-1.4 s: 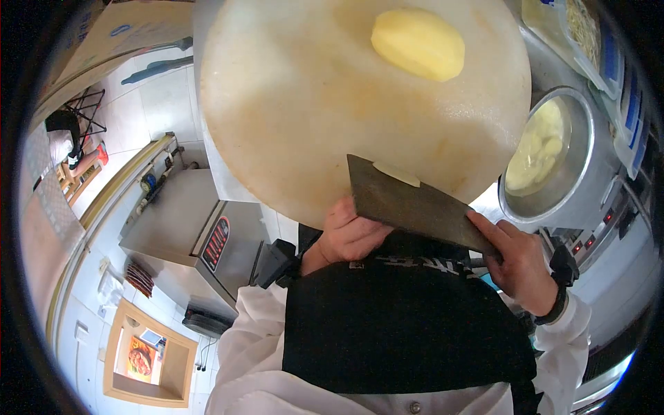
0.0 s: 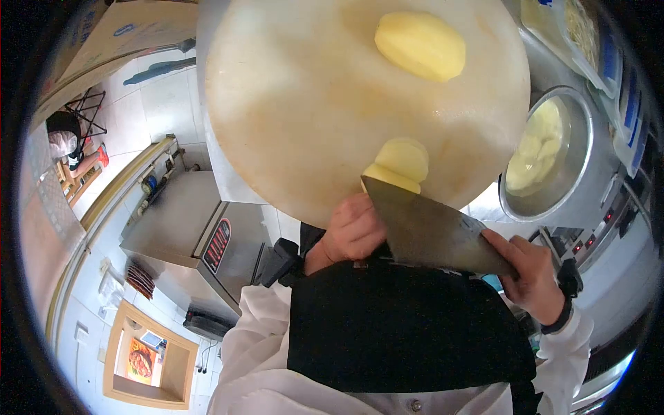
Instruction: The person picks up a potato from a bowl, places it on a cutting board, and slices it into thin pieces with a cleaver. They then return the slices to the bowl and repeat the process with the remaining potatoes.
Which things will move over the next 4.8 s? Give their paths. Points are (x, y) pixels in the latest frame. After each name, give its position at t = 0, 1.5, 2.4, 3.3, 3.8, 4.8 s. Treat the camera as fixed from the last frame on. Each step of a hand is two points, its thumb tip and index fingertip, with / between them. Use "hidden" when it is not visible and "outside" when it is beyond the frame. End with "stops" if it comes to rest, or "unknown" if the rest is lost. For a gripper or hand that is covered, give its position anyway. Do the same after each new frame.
cleaver with wooden handle: (427, 230) (518, 214) (499, 216) (502, 229) (546, 261) (536, 258)
peeled potato with a flat cut face: (388, 184) (394, 218) stops
bunch of thin potato slices: (403, 161) (411, 150) (315, 145) (359, 128) hidden hidden
left hand: (383, 228)/(392, 219) (403, 173)/(402, 153) (330, 177)/(324, 146) (379, 168)/(374, 123) (526, 251)/(538, 207) unknown
right hand: (501, 276)/(489, 228) (498, 271)/(494, 275) (489, 268)/(487, 265) (487, 275)/(485, 268) (511, 292)/(505, 297) (502, 290)/(495, 298)

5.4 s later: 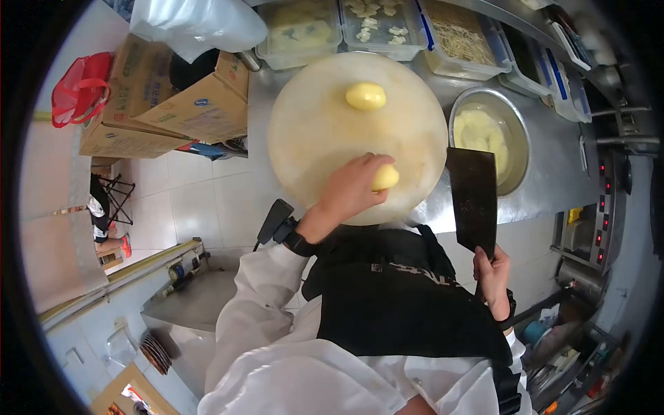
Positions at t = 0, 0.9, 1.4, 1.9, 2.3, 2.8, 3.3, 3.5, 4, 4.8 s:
cleaver with wooden handle: (474, 197) (397, 162) (373, 207) (378, 211) (370, 204) (367, 201) (366, 192) (366, 194) (362, 190) (372, 198)
peeled potato with a flat cut face: (382, 177) (355, 178) (364, 199) (367, 202) (362, 191) (365, 196) hidden hidden hidden (365, 195)
left hand: (384, 190)/(388, 163) (368, 203)/(362, 185) (358, 230)/(360, 218) (358, 231)/(361, 219) (357, 218)/(358, 205) (363, 228)/(363, 219) (358, 224)/(359, 206) (357, 216)/(361, 204) (357, 221)/(359, 204) (358, 223)/(360, 205)
right hand: (478, 247)/(477, 256) (440, 199)/(426, 181) (443, 215)/(408, 176) (452, 217)/(409, 175) (444, 208)/(404, 170) (439, 208)/(403, 171) (432, 206)/(401, 170) (437, 200)/(405, 176) (425, 203)/(395, 169) (439, 206)/(405, 172)

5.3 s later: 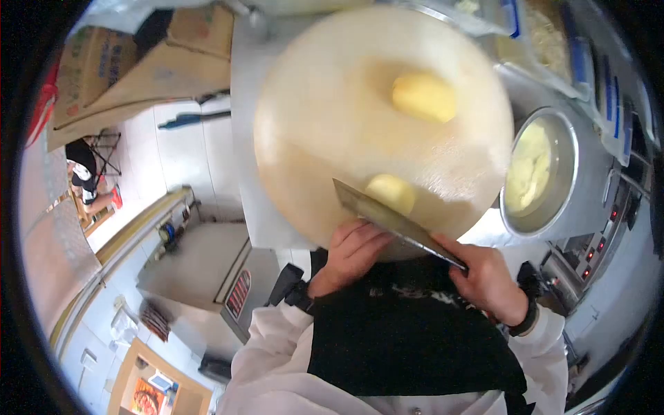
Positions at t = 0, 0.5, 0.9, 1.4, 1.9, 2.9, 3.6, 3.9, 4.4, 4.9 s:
cleaver with wooden handle: (390, 219) (553, 226) (475, 231) (552, 237) (481, 217) (409, 256) (403, 231) (412, 253) (408, 233) (402, 226)
peeled potato with a flat cut face: (387, 221) (389, 227) (367, 223) (367, 223) (398, 230) (397, 216) (399, 216) (400, 215) hidden hidden
round cutting board: (383, 133) (383, 133) (383, 133) (388, 135) (395, 145) stops
left hand: (377, 249)/(385, 237) (393, 249)/(416, 224) (339, 218)/(319, 192) (270, 151)/(275, 134) (390, 257)/(401, 247) (376, 282)/(380, 272) (393, 252)/(402, 244) (391, 261)/(394, 248) (395, 257)/(399, 247) (393, 252)/(399, 244)
right hand: (454, 272)/(438, 234) (528, 274)/(527, 279) (485, 289)/(483, 290) (534, 273)/(532, 274) (493, 276)/(490, 268) (486, 293)/(468, 244) (479, 272)/(456, 225) (494, 281)/(469, 239) (482, 275)/(459, 229) (472, 271)/(452, 230)

